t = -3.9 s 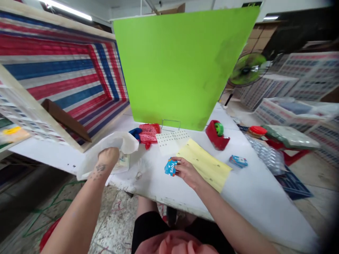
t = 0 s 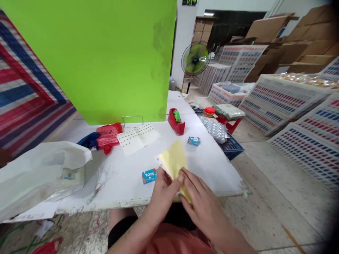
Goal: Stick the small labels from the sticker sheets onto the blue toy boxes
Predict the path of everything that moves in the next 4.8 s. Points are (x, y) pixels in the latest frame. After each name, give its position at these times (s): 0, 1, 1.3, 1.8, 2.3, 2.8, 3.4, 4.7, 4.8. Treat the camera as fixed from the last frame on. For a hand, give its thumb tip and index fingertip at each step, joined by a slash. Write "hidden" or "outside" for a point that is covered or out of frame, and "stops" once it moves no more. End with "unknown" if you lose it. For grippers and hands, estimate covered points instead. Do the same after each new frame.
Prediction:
yellow sticker sheet: (176, 166) (173, 211) (173, 207) (172, 206) (169, 203) (170, 205) (170, 207) (172, 207) (172, 210)
blue TOYS card: hidden hidden hidden hidden (150, 175) (150, 175) (150, 175) (161, 165) (166, 165)
small white label: hidden (156, 194) (156, 193) (156, 184) (156, 175) (154, 175) (154, 174) (164, 165) (170, 166)
left hand: (184, 176)/(177, 167) (152, 195)/(153, 199) (148, 195)/(152, 199) (147, 194)/(152, 200) (148, 197)/(154, 193) (148, 199)/(154, 195) (150, 194)/(154, 191) (146, 203)/(152, 203) (147, 204)/(153, 206)
right hand: (185, 195)/(179, 172) (171, 184)/(168, 187) (160, 191)/(155, 190) (159, 191)/(156, 196) (158, 171)/(157, 173) (154, 171)/(154, 172) (155, 171)/(153, 173) (165, 163)/(165, 160) (170, 163)/(169, 159)

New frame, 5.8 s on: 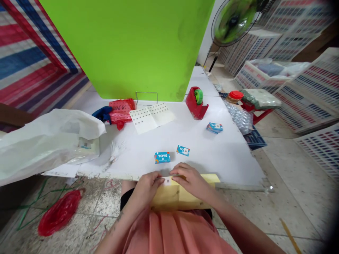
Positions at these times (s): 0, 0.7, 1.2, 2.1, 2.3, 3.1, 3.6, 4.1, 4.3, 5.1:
yellow sticker sheet: (180, 193) (179, 192) (181, 193) (182, 193) (181, 192) (182, 193) (183, 190) (183, 192) (187, 191) (185, 195)
blue TOYS card: (163, 157) (163, 157) (163, 157) (163, 157) (163, 157) (162, 151) (181, 144) (183, 151) stops
small white label: (168, 181) (169, 170) (166, 157) (166, 156) (166, 156) (165, 152) (185, 146) (187, 151) (187, 151) hidden
small white label: hidden hidden hidden hidden hidden hidden hidden hidden (170, 179) (175, 156)
left hand: (162, 178)/(162, 184) (158, 176)/(161, 182) (159, 181)/(166, 180) (163, 173)/(166, 174) (164, 173)/(166, 173) (159, 176)/(163, 177) (160, 177)/(165, 177) (165, 176)/(167, 182) stops
right hand: (174, 176)/(169, 176) (173, 168)/(171, 170) (167, 153)/(166, 155) (167, 152)/(165, 154) (167, 153)/(166, 154) (167, 150)/(167, 150) (185, 145)/(183, 144) (176, 172)/(170, 167) (177, 174)/(173, 173) (176, 154)/(175, 156)

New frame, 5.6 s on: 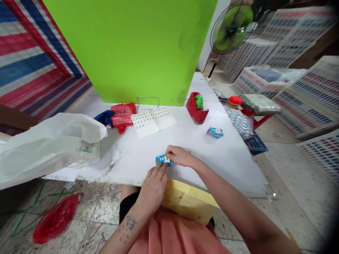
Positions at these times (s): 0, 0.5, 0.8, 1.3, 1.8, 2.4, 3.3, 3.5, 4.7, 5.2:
yellow sticker sheet: (187, 201) (187, 200) (187, 199) (187, 200) (188, 202) (186, 198) (192, 195) (191, 195) (189, 200) (190, 200)
blue TOYS card: (164, 160) (164, 160) (164, 160) (164, 160) (171, 154) (164, 156) (187, 158) stops
small white label: (167, 159) (168, 159) (168, 159) (171, 157) (175, 154) (180, 155) (190, 158) stops
small white label: hidden hidden hidden hidden hidden hidden (166, 180) (166, 180) (168, 160) (168, 159)
left hand: (163, 180)/(168, 177) (163, 177)/(168, 175) (165, 176)/(168, 174) (165, 178)/(168, 176) (162, 185)/(168, 187) (162, 177)/(165, 177) (171, 182)/(170, 181) (170, 182)/(169, 179) (162, 177)/(169, 172) (163, 175)/(169, 173)
right hand: (168, 155)/(167, 157) (168, 154)/(167, 156) (168, 154)/(167, 156) (169, 155)/(168, 158) (174, 152)/(174, 146) (167, 154)/(167, 153) (173, 179)/(167, 176) (172, 178)/(167, 177) (169, 155)/(168, 157) (169, 155)/(167, 157)

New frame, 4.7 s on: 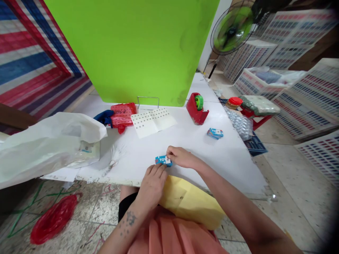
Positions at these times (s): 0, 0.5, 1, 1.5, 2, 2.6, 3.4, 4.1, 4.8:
yellow sticker sheet: (189, 201) (190, 201) (187, 202) (187, 201) (186, 201) (188, 197) (194, 197) (183, 197) (183, 197)
blue TOYS card: (164, 160) (164, 160) (164, 160) (169, 154) (166, 153) (187, 154) stops
small white label: (168, 160) (167, 160) (170, 157) (172, 155) hidden hidden (190, 153) hidden hidden
small white label: hidden hidden hidden hidden hidden hidden (167, 181) (166, 160) (166, 160)
left hand: (162, 177)/(169, 173) (163, 176)/(168, 173) (162, 178)/(168, 176) (160, 183)/(167, 182) (160, 177)/(165, 174) (167, 181)/(166, 188) (171, 186)/(172, 178) (161, 177)/(165, 175) (163, 176)/(166, 174)
right hand: (169, 155)/(167, 158) (169, 155)/(167, 158) (168, 158)/(168, 159) (170, 155)/(170, 147) (168, 152)/(168, 152) (185, 158)/(182, 156) (174, 178)/(169, 181) (167, 155)/(167, 157) (167, 156)/(167, 158)

